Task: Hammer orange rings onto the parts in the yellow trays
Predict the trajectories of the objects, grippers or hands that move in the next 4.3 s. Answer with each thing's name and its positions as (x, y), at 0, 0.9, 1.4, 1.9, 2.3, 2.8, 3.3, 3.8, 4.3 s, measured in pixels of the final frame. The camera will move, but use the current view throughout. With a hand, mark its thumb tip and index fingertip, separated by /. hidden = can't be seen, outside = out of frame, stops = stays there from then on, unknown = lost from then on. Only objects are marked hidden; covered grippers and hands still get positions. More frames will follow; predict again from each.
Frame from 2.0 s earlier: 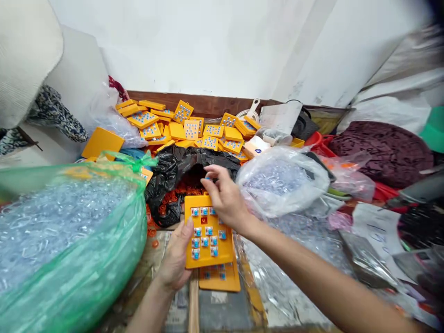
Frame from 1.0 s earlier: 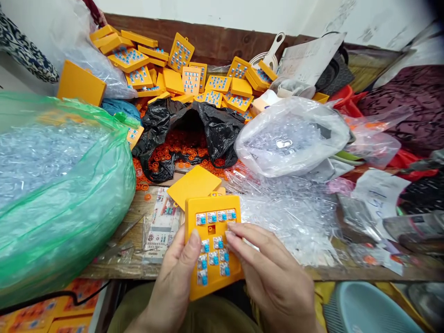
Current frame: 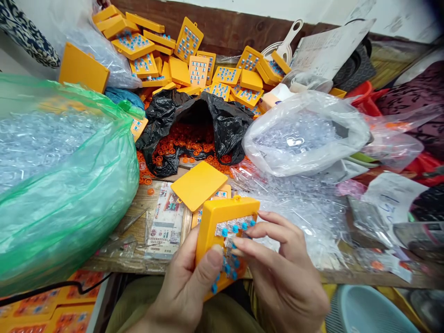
yellow tray with blue switches: (223, 242) (225, 253) (221, 255) (218, 264) (212, 263) (209, 262) (204, 261) (144, 245) (154, 232)
yellow tray with blue switches: (199, 185) (199, 185) (199, 185) (199, 185) (199, 185) (199, 185) (199, 185) (199, 185) (191, 140)
small blue and clear switch: (230, 243) (221, 238) hidden hidden hidden hidden hidden hidden hidden
left hand: (218, 242)/(229, 218) (223, 240)/(222, 216) (228, 252)/(216, 234) (215, 235)/(213, 222) (230, 260)/(213, 229) (222, 264)/(206, 242) (197, 219)/(206, 213) (160, 224)/(150, 203) (163, 226)/(153, 201)
right hand: (249, 242)/(235, 244) (237, 240)/(223, 237) (221, 274)/(237, 211) (213, 247)/(231, 206) (225, 256)/(236, 206) (198, 275)/(226, 220) (232, 220)/(212, 211) (214, 191)/(233, 174) (200, 138)/(207, 120)

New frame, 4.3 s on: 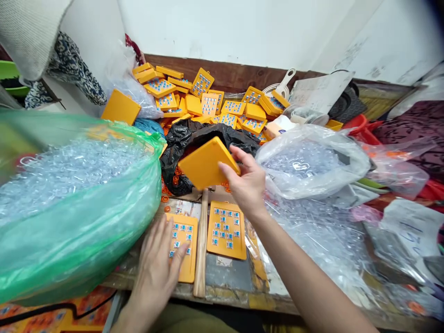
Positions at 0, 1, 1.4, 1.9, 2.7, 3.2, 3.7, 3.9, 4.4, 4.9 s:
yellow tray with blue switches: (208, 164) (175, 153) stops
yellow tray with blue switches: (226, 229) (226, 229) (226, 229) (232, 225) (220, 243) (226, 246) stops
wooden-handled hammer: (202, 239) (202, 239) (205, 232) (276, 241) (293, 262) (284, 253) (272, 251) (272, 255) (255, 255) (264, 251)
left hand: (181, 244)/(172, 218) (203, 292)/(208, 284) (178, 270)/(189, 248) (221, 261)/(227, 207) (214, 279)/(230, 223) (208, 180)/(210, 182) (214, 191)/(214, 195) (213, 202)/(216, 200) (213, 226)/(217, 208) (202, 186)/(206, 186)
right hand: (217, 163)/(222, 148) (213, 275)/(206, 261) (199, 276)/(210, 237) (248, 267)/(251, 242) (266, 266)/(262, 253) (267, 262)/(263, 257) (261, 265)/(256, 254) (264, 274)/(256, 258) (256, 283)/(250, 252) (259, 268)/(258, 245)

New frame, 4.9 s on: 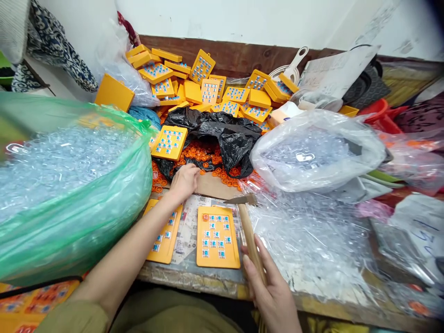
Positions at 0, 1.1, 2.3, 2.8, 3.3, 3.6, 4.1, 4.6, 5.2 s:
wooden-handled hammer: (251, 245) (252, 250) (259, 250) (260, 251) (266, 252) (269, 254) (266, 257) (270, 256) (270, 262)
left hand: (196, 178)/(201, 177) (205, 191)/(209, 188) (208, 181)/(212, 184) (218, 220)/(225, 201) (224, 186)/(227, 184) (225, 190)/(229, 190) (224, 220)/(233, 205) (231, 199)/(234, 195) (227, 203)/(235, 196)
right hand: (249, 261)/(251, 238) (250, 264)/(252, 242) (254, 267)/(262, 245) (260, 274)/(260, 247) (261, 268)/(269, 247) (263, 267)/(271, 249) (264, 277)/(264, 252) (266, 275)/(270, 251) (266, 282)/(269, 258)

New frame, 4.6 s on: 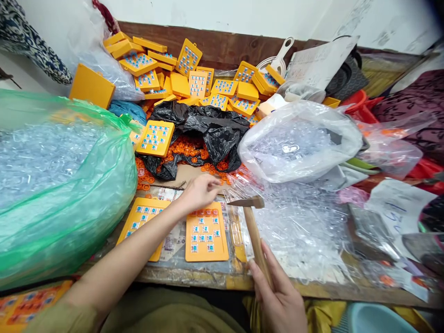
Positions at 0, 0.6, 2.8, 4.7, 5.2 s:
wooden-handled hammer: (257, 246) (257, 252) (237, 264) (230, 274) (235, 269)
orange ring: hidden (215, 193) hidden (214, 222) (214, 222)
left hand: (220, 193)/(223, 189) (215, 197)/(224, 189) (205, 232)/(208, 212) (190, 241)/(198, 219) (189, 239)/(194, 214)
right hand: (253, 264)/(257, 241) (252, 271)/(256, 248) (248, 297)/(242, 264) (238, 304)/(233, 277) unknown

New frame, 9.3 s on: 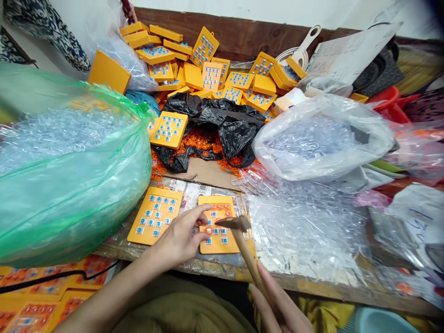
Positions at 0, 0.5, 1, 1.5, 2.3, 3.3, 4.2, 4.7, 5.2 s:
wooden-handled hammer: hidden (241, 231) (250, 234) (242, 258) (266, 244) (258, 259) (272, 248) (241, 269) (247, 266)
left hand: (203, 225)/(210, 205) (208, 154)/(212, 154) (207, 180)/(212, 175) (210, 226)/(216, 210) (212, 168)/(209, 166) (220, 217)/(224, 200) (219, 188)/(228, 178) (202, 238)/(208, 215) (202, 237)/(203, 214)

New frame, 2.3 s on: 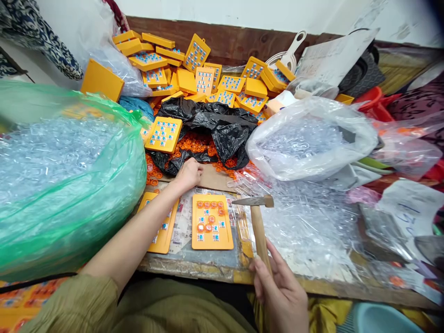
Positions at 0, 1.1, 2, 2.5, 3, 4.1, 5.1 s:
wooden-handled hammer: (261, 245) (254, 261) (267, 249) (237, 271) (243, 269) (234, 208) (231, 199)
left hand: (207, 171)/(205, 170) (216, 220)/(219, 203) (214, 191)/(223, 182) (199, 242)/(203, 219) (198, 241)/(198, 218) (93, 170)/(92, 168) (196, 215)/(188, 198)
right hand: (256, 257)/(264, 239) (258, 282)/(258, 257) (260, 263)/(269, 245) (245, 301)/(242, 272) (247, 293)/(246, 264) (239, 224)/(235, 209) (223, 216)/(223, 209)

